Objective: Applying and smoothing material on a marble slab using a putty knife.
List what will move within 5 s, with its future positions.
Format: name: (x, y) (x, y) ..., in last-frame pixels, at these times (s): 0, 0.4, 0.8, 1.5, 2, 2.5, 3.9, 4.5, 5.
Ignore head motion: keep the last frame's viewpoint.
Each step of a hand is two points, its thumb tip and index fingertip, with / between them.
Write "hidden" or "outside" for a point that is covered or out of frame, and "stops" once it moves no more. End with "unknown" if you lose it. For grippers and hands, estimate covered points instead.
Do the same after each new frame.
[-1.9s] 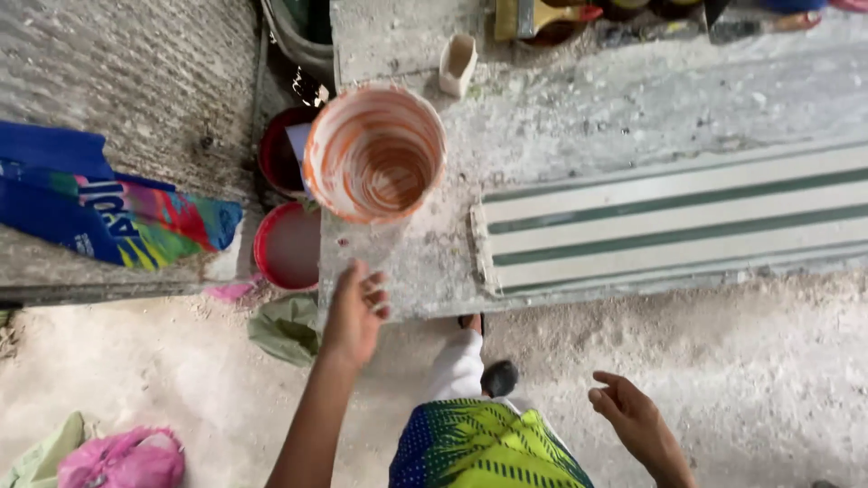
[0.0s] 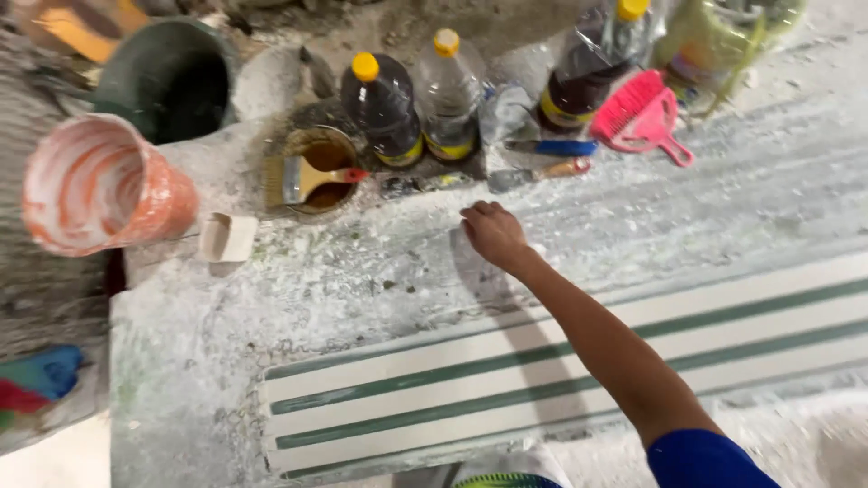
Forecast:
putty knife with black and yellow handle: (423, 183) (407, 134) (439, 241) (372, 244) (353, 278) (265, 266) (200, 428) (174, 415) (154, 432)
putty knife with red-tipped wooden handle: (538, 174) (538, 174) (538, 174) (538, 174) (538, 174) (538, 174) (306, 332) (133, 405) (109, 411)
right hand: (473, 218)/(471, 206) (447, 140)/(448, 132) (469, 246)/(471, 220) (420, 244)/(420, 235) (393, 270)/(391, 255) (313, 281)/(312, 265) (328, 361)/(323, 338) (144, 438)/(146, 406) (117, 445)/(126, 413)

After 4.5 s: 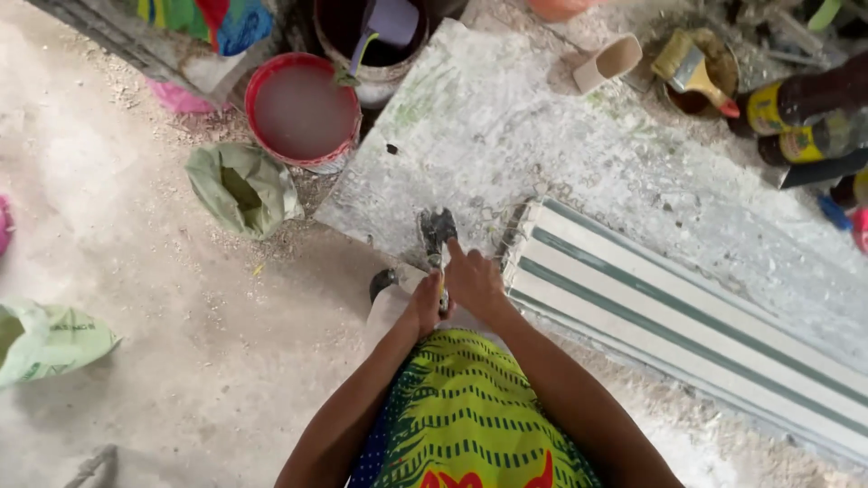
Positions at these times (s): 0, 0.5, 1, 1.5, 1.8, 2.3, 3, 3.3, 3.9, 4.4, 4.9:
putty knife with red-tipped wooden handle: (449, 236) (420, 227) (411, 229) (420, 256) (427, 228) (457, 203) (428, 271) (431, 244) (430, 241) (421, 238) (425, 271)
left hand: (434, 274)/(447, 287) (427, 266)/(439, 285) (428, 264)/(442, 278) (430, 260)/(443, 276) (434, 259)/(446, 277) (437, 271)/(438, 279) (446, 273)/(444, 289) (448, 275)/(445, 295) (453, 286)/(450, 300) (456, 287)/(449, 302) (446, 279)/(441, 301)
right hand: (449, 269)/(453, 243) (433, 260)/(437, 238) (425, 255)/(430, 235) (436, 273)/(439, 251) (444, 252)/(444, 236) (470, 232)/(468, 213) (443, 293)/(444, 276) (445, 273)/(446, 259) (439, 273)/(441, 261) (435, 275)/(437, 252) (441, 291)/(442, 272)

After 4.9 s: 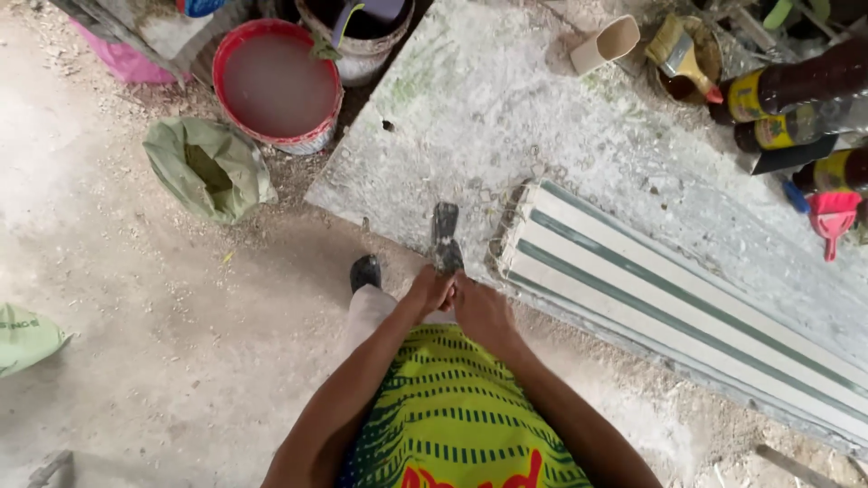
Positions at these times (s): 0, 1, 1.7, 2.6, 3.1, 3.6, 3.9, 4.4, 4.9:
putty knife with black and yellow handle: (442, 235) (440, 228) (446, 231) (440, 238) (435, 254) (342, 270) (309, 257) (243, 262) (229, 244)
putty knife with red-tipped wooden handle: (453, 264) (488, 269) (482, 257) (480, 235) (476, 244) (472, 248) (419, 116) (408, 154) (469, 170)
left hand: (457, 269)/(452, 291) (432, 231)/(424, 216) (436, 231)/(427, 216) (434, 240)/(424, 226) (434, 267)/(422, 253) (352, 279)/(334, 277) (320, 258)/(297, 256) (257, 259)/(230, 261) (242, 262)/(216, 268)
right hand: (459, 282)/(457, 263) (498, 293)/(493, 272) (487, 281)/(481, 263) (492, 264)/(487, 249) (496, 269)/(491, 251) (485, 271)/(481, 251) (436, 146)/(432, 132) (417, 174)/(416, 160) (472, 189)/(478, 169)

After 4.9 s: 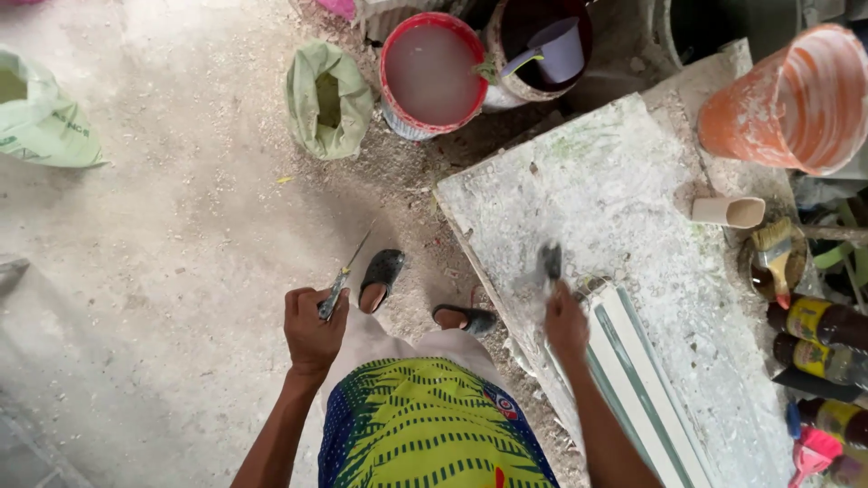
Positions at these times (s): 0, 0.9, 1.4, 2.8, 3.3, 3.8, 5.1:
putty knife with black and yellow handle: (343, 275) (349, 274) (350, 257) (416, 284) (441, 293) (392, 321) (453, 302)
putty knife with red-tipped wooden handle: (552, 272) (511, 157) (536, 210) (519, 288) (483, 269) (518, 304) (548, 315)
left hand: (347, 294)/(326, 293) (352, 291)/(331, 291) (355, 276)/(335, 276) (407, 308)/(390, 301) (439, 321)/(420, 315) (394, 337)/(374, 337) (448, 321)/(433, 317)
right hand: (550, 291)/(560, 274) (523, 162)/(524, 174) (537, 201)/(546, 220) (505, 316)/(512, 294) (473, 257)/(473, 255) (501, 285)/(509, 299) (517, 329)/(525, 313)

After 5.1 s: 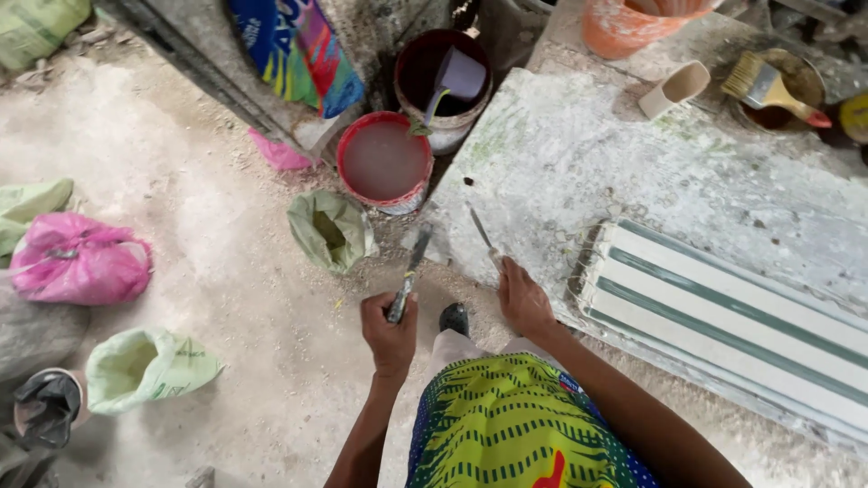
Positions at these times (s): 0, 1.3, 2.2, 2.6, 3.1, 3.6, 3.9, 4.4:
putty knife with black and yellow handle: (408, 277) (529, 355) (690, 320) (652, 321) (592, 266) (646, 262) (708, 282) (818, 375)
putty knife with red-tipped wooden handle: (490, 245) (768, 275) (852, 275) (852, 275) (852, 275) (852, 275) (852, 275) hidden
left hand: (412, 296)/(394, 298) (534, 387)/(519, 369) (627, 404)/(617, 380) (561, 412)/(546, 393) (546, 417)/(529, 402) (547, 436)/(528, 426) (621, 453)/(597, 438) outside/(742, 484)
right hand: (501, 278)/(504, 261) (718, 275)/(734, 277) (704, 337)/(691, 317) (681, 330)/(649, 316) (605, 273)/(602, 276) (653, 273)/(653, 277) (717, 290)/(722, 296) (834, 393)/(837, 397)

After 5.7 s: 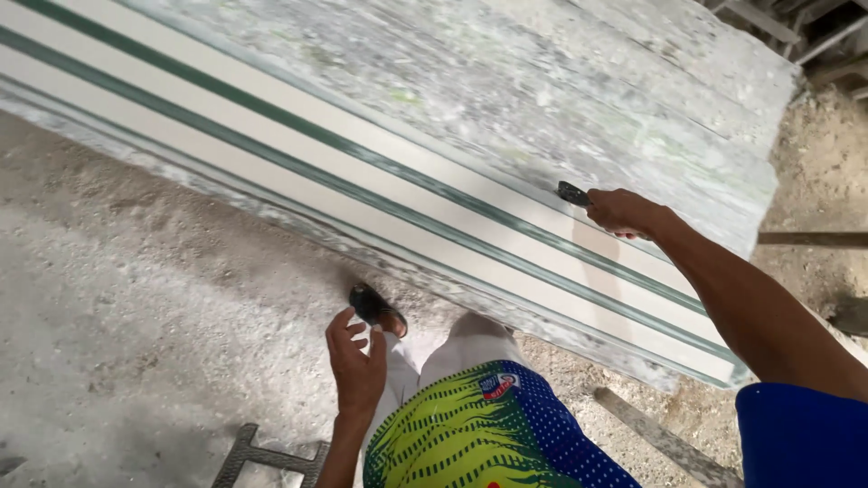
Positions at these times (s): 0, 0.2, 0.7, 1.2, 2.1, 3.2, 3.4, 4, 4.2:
putty knife with black and yellow handle: (580, 198) (629, 231) (762, 334) (767, 359) (734, 362) (665, 437) (682, 409) (664, 413) (659, 443)
left hand: (380, 329)/(353, 308) (428, 332)/(403, 311) (553, 369)/(530, 345) (573, 370)/(546, 347) (562, 366)/(540, 341) (552, 364)/(535, 335) (548, 359)/(536, 330) (553, 349)/(545, 318) (559, 348)/(551, 316)
right hand: (591, 209)/(598, 217) (643, 245)/(649, 250) (769, 339)/(767, 346) (781, 356)/(773, 342) (726, 391)/(728, 373) (665, 438)/(668, 427) (671, 417)/(671, 407) (659, 427)/(655, 416) (653, 450)/(649, 438)

